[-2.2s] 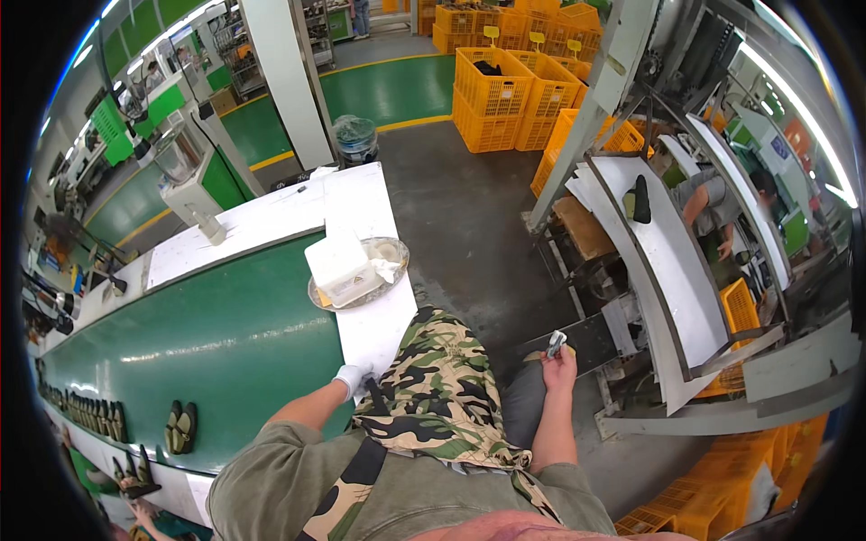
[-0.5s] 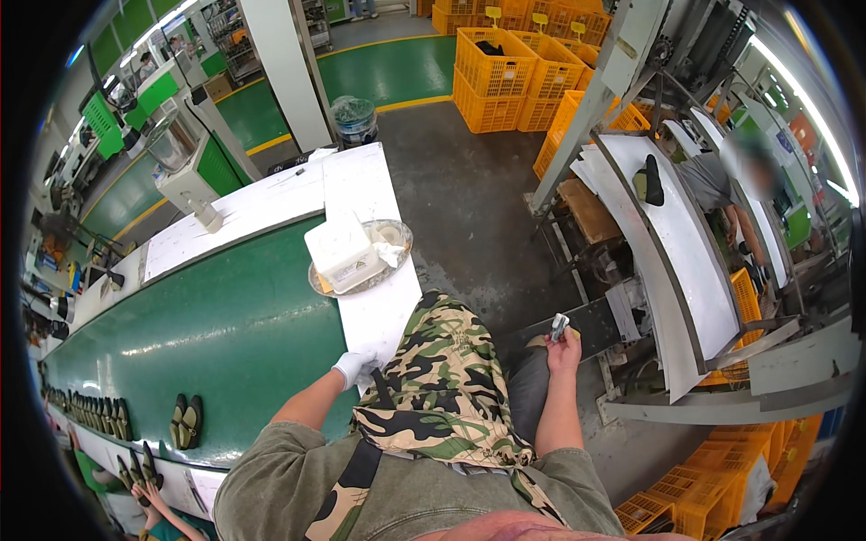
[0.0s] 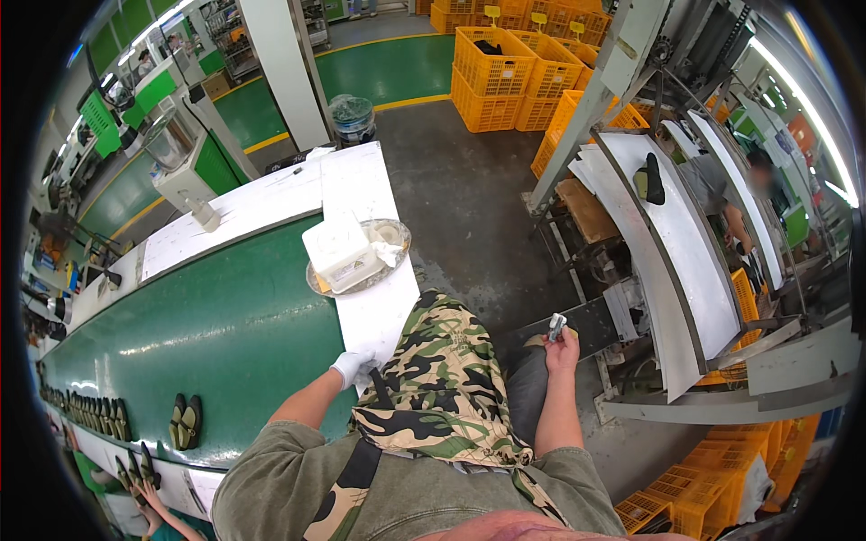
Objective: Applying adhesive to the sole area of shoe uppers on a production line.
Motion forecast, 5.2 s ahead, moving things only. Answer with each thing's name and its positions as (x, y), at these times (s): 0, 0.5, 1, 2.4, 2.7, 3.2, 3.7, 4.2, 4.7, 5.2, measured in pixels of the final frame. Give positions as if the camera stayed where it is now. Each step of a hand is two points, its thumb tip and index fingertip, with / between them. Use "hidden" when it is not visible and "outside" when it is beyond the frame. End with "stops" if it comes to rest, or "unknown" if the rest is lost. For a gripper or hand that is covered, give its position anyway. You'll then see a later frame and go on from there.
left hand: (373, 352)/(376, 363) (373, 351)/(377, 362) (373, 353)/(376, 363) (374, 352)/(377, 360) (373, 353)/(375, 363) (373, 352)/(377, 360) (372, 352)/(376, 361) (372, 351)/(377, 360) (375, 355)/(379, 354) (328, 380)/(331, 383)

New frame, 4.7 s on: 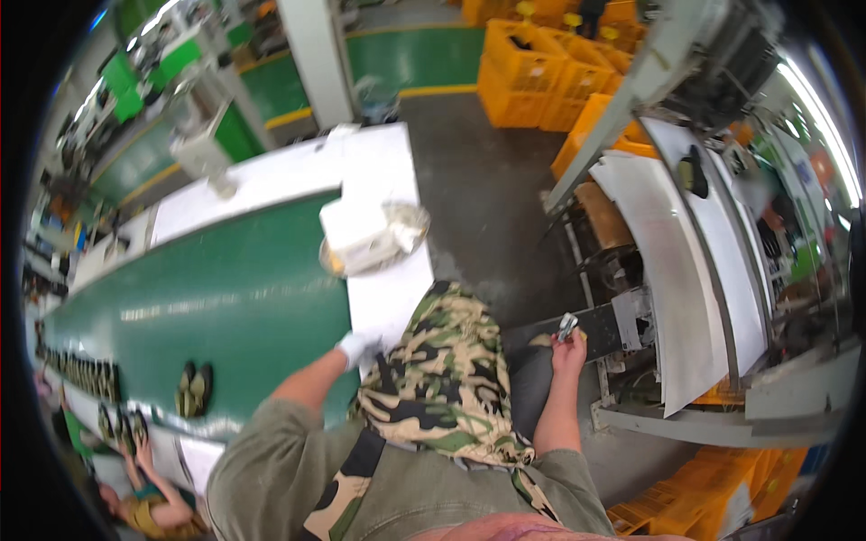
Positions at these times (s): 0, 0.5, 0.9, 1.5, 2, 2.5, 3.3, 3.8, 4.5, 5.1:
left hand: (380, 336)/(384, 335) (328, 356)/(331, 359) (324, 351)/(328, 358) (383, 330)/(387, 339) stops

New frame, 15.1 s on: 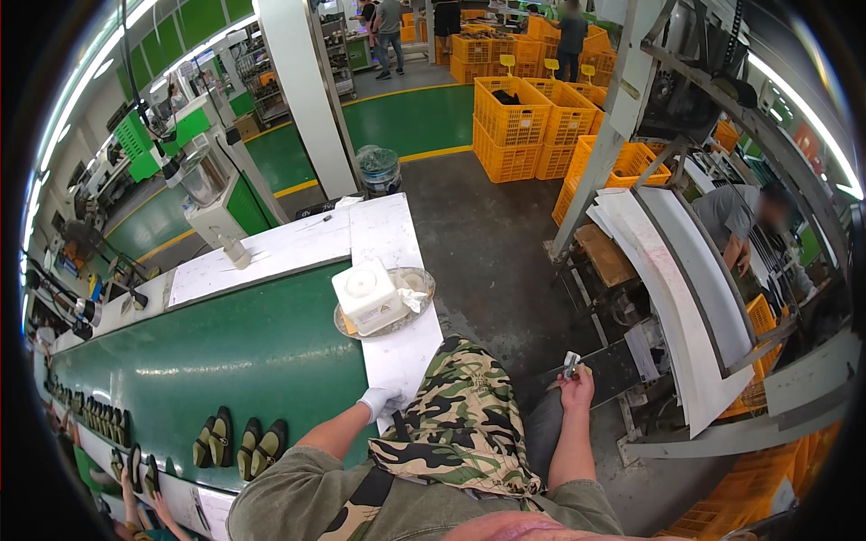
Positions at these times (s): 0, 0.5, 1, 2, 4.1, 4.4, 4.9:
left hand: (401, 390)/(405, 400) (401, 389)/(405, 399) (401, 390)/(404, 399) (401, 390)/(405, 399) (401, 388)/(405, 398) (398, 393)/(402, 397) (322, 408)/(313, 400)

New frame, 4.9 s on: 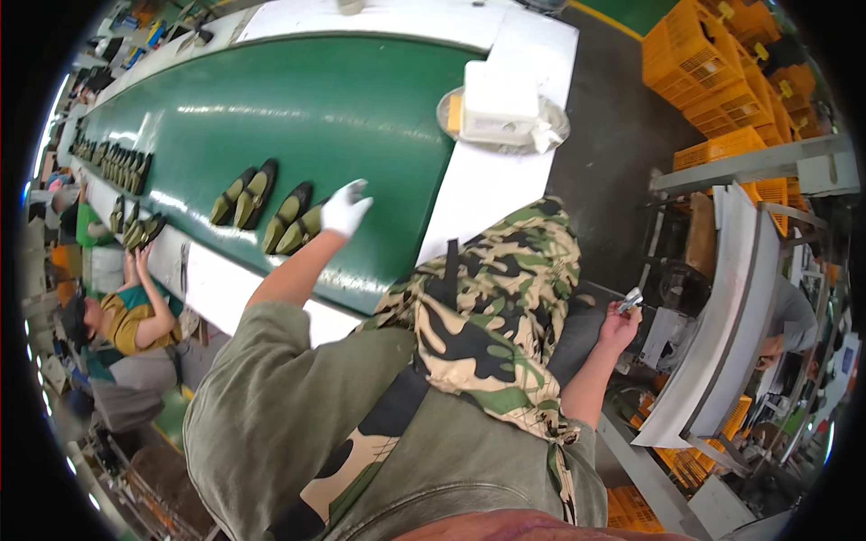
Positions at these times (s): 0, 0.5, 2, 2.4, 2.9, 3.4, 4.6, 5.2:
small adhesive brush: (629, 300) (621, 303) (557, 125) (554, 127) (552, 130) (565, 136) (583, 137) (622, 129)
black shoe upper on green last: (303, 229) (319, 219) (351, 216) (349, 221) (350, 219) (347, 204) (414, 113) (470, 71)
black shoe upper on green last: (287, 218) (290, 208) (284, 200) stops
left hand: (368, 199)/(362, 185) (312, 250)/(300, 227) (337, 254)/(324, 231) (337, 259)/(322, 242) (338, 259)/(323, 241) (351, 231)/(329, 219) (371, 127)/(404, 143) (475, 136)/(465, 89)
right hand: (639, 309)/(635, 303) (633, 311)/(628, 306) (564, 128)/(564, 125) (562, 131)/(560, 128) (564, 136)/(564, 135) (570, 140)/(574, 141) (584, 137)/(590, 138) (629, 131)/(632, 132)

